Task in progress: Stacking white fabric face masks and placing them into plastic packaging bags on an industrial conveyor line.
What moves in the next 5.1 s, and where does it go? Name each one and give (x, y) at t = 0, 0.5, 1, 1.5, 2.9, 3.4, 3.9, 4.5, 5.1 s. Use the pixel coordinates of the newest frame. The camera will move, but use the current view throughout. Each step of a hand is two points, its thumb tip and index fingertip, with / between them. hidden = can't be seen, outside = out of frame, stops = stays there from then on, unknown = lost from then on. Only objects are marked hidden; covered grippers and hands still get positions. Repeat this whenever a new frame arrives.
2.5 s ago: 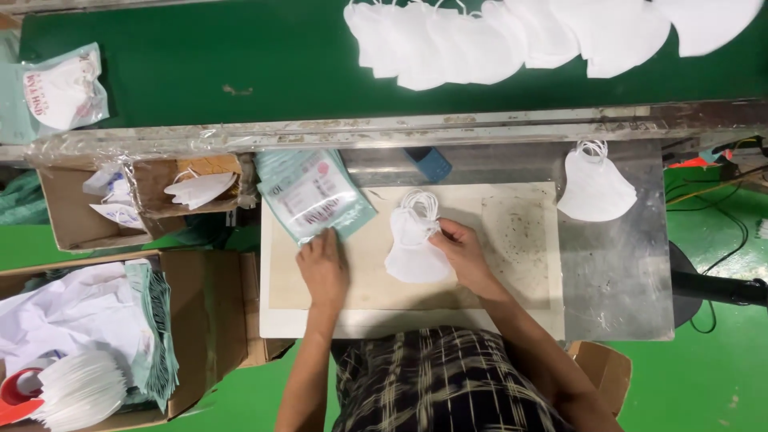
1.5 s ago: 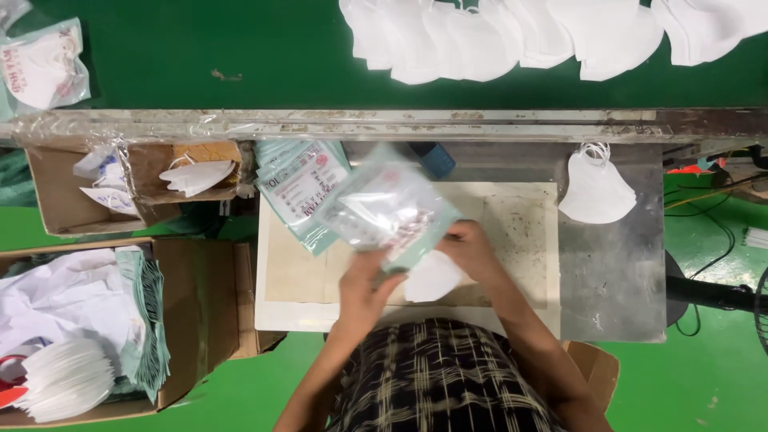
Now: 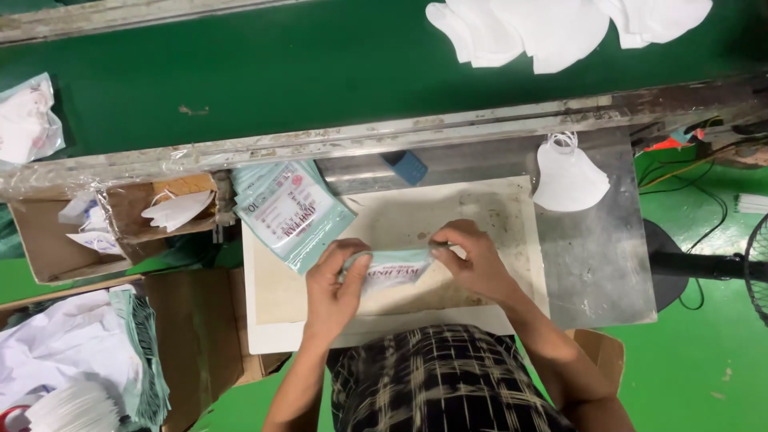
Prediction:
stack of white face masks: (394, 276) (398, 291) (384, 257) (47, 83) stops
teal printed plastic bag: (394, 269) (397, 283) (382, 252) (52, 84) stops
stack of white face masks: (518, 31) (518, 31) (518, 31) (518, 31) (419, 243) (414, 234) (392, 233) (404, 253) (406, 250)
left hand: (366, 259)/(365, 253) (384, 269)/(383, 259) (329, 231)/(332, 239) (321, 61)/(317, 55) (422, 270)/(397, 220) (401, 261)/(392, 244) (387, 262)/(383, 244) (403, 264)/(381, 226) (381, 257)/(379, 236)
right hand: (430, 257)/(431, 251) (425, 264)/(427, 248) (444, 241)/(451, 210) (539, 176)/(550, 154) (421, 265)/(436, 205) (446, 254)/(457, 197) (492, 224)/(457, 203) (404, 279)/(423, 201) (418, 242)/(412, 230)

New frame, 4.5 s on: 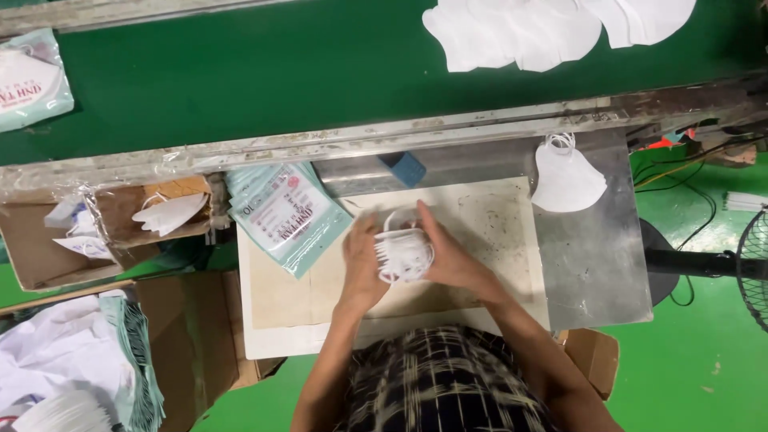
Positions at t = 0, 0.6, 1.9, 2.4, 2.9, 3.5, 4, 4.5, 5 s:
stack of white face masks: (403, 252) (405, 249) (405, 233) (406, 228) (403, 227) (427, 250) (409, 249) (404, 253) (369, 271)
teal printed plastic bag: (292, 218) (292, 218) (292, 218) (292, 218) (292, 218) (292, 218) (292, 218) (296, 224) (319, 225)
single white face mask: hidden hidden hidden hidden hidden (432, 249) (566, 175) (559, 176) (559, 176)
left hand: (402, 263)/(380, 224) (380, 256)/(377, 235) (381, 255)/(346, 217) (378, 258)/(387, 235) (397, 251)/(380, 245) (416, 266)/(418, 236) (403, 260)/(396, 235) (323, 266)/(321, 256) (337, 274)/(334, 265)
right hand: (403, 278)/(422, 199) (416, 240)/(410, 227) (405, 266)/(400, 237) (420, 220)/(404, 215) (424, 218)/(413, 215) (445, 239)/(446, 224) (495, 213)/(533, 162) (414, 239)/(407, 229) (375, 249)/(369, 243)

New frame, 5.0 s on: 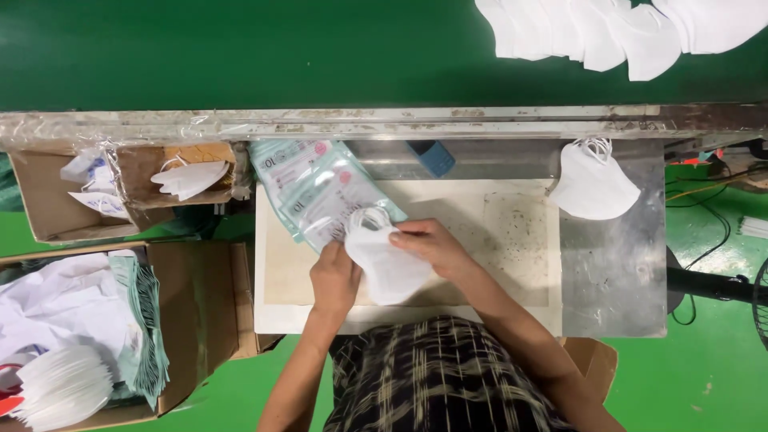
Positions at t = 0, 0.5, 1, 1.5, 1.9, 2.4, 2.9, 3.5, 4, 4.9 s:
stack of white face masks: (386, 258) (432, 250) (415, 222) (426, 258) (415, 263) (426, 272) (429, 267) (143, 88) stops
teal printed plastic bag: (342, 206) (402, 195) (336, 219) (419, 261) (418, 252) (425, 265) (426, 262) (135, 82) stops
stack of white face masks: (534, 28) (534, 28) (534, 28) (534, 28) (534, 28) (534, 28) (534, 28) (534, 28) (457, 43) (454, 253)
left hand: (354, 258)/(351, 249) (391, 263)/(371, 242) (391, 249)/(387, 238) (417, 264)/(408, 233) (388, 242)/(388, 230) (403, 252)/(401, 243) (415, 246)/(417, 235) (261, 41)/(203, 0) (440, 29)/outside (450, 265)/(441, 225)
right hand: (394, 236)/(388, 230) (442, 233)/(436, 226) (437, 240)/(430, 222) (444, 261)/(437, 246) (462, 252)/(462, 236) (462, 251)/(464, 246) (442, 246)/(448, 242) (530, 220)/(542, 196) (538, 238)/(543, 220) (461, 257)/(486, 207)

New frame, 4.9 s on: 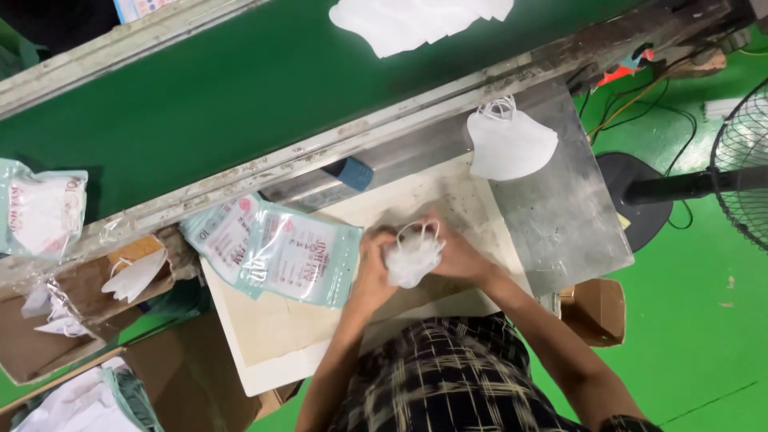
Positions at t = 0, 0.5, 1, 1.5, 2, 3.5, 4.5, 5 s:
stack of white face masks: (413, 256) (403, 241) (378, 262) (395, 259) (392, 260) (367, 287) (356, 325) (337, 311)
teal printed plastic bag: (306, 256) (306, 256) (306, 256) (306, 256) (306, 256) (324, 235) (367, 307) (352, 295)
left hand: (414, 268)/(391, 233) (389, 265)/(379, 257) (375, 264)/(367, 258) (399, 267)/(378, 235) (413, 262)/(396, 249) (375, 285)/(365, 266) (376, 300)/(371, 295) (335, 286)/(333, 280)
right hand: (417, 259)/(428, 202) (439, 252)/(450, 181) (463, 216)/(445, 198) (414, 263)/(426, 198) (424, 256)/(415, 245) (386, 250)/(380, 240) (390, 299)/(393, 298) (395, 271)/(385, 247)

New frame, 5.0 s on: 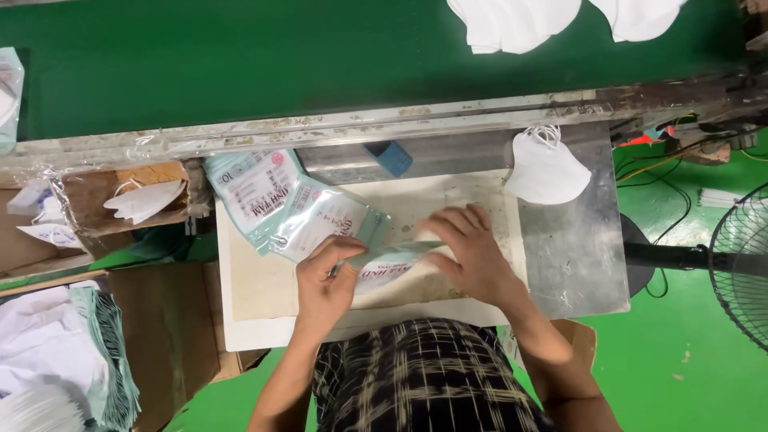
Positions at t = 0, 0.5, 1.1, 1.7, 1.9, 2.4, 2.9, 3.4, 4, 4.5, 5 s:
stack of white face masks: (384, 274) (402, 271) (411, 263) (70, 49) stops
teal printed plastic bag: (388, 265) (399, 265) (409, 260) (75, 55) stops
stack of white face masks: (514, 23) (514, 23) (514, 23) (514, 23) (514, 23) (531, 1) (455, 209) (435, 235) (431, 261) (429, 291) (419, 242)
left hand: (363, 256)/(362, 250) (381, 266)/(385, 250) (386, 255)/(393, 231) (311, 102)/(325, 87) outside (510, 3)/outside (445, 258)/(489, 208) (438, 269)/(423, 207) (404, 276)/(408, 252) (400, 277)/(406, 253) (420, 260)/(413, 225)
right hand: (426, 254)/(422, 229) (430, 247)/(429, 244) (436, 246)/(434, 244) (478, 235)/(491, 216) (472, 235)/(485, 218) (470, 233)/(482, 213) (479, 228)/(494, 156) (433, 246)/(467, 191) (490, 249)/(494, 186) (457, 222)/(460, 192) (419, 266)/(443, 195)

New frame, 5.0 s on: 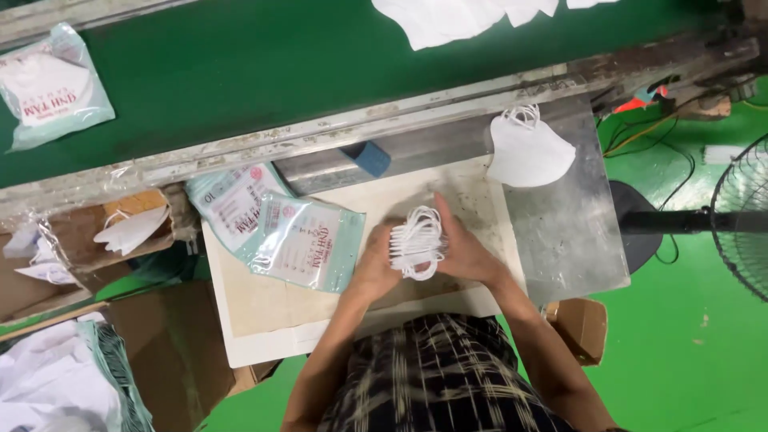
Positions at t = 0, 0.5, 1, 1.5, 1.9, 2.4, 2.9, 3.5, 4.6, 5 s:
stack of white face masks: (416, 244) (410, 242) (375, 263) (406, 266) (368, 248) (362, 253) (352, 314) (350, 290) (321, 253) outside
teal printed plastic bag: (307, 244) (307, 244) (298, 234) (346, 233) (303, 246) (334, 260) (357, 301) (362, 279) (325, 234) outside
left hand: (419, 261)/(409, 227) (392, 252)/(382, 238) (348, 275)/(343, 258) (398, 276)/(393, 271) (361, 265)/(346, 244) (416, 279)/(428, 283) (354, 275)/(355, 267) (339, 268)/(340, 259) (239, 262)/(253, 248) (253, 196)/(278, 193)
right hand: (419, 268)/(438, 194) (425, 236)/(420, 232) (384, 245)/(374, 242) (414, 246)/(407, 240) (384, 242)/(379, 218) (401, 244)/(395, 232) (406, 276)/(383, 266) (403, 254)/(399, 234) (409, 244)/(409, 210) (444, 213)/(443, 190)

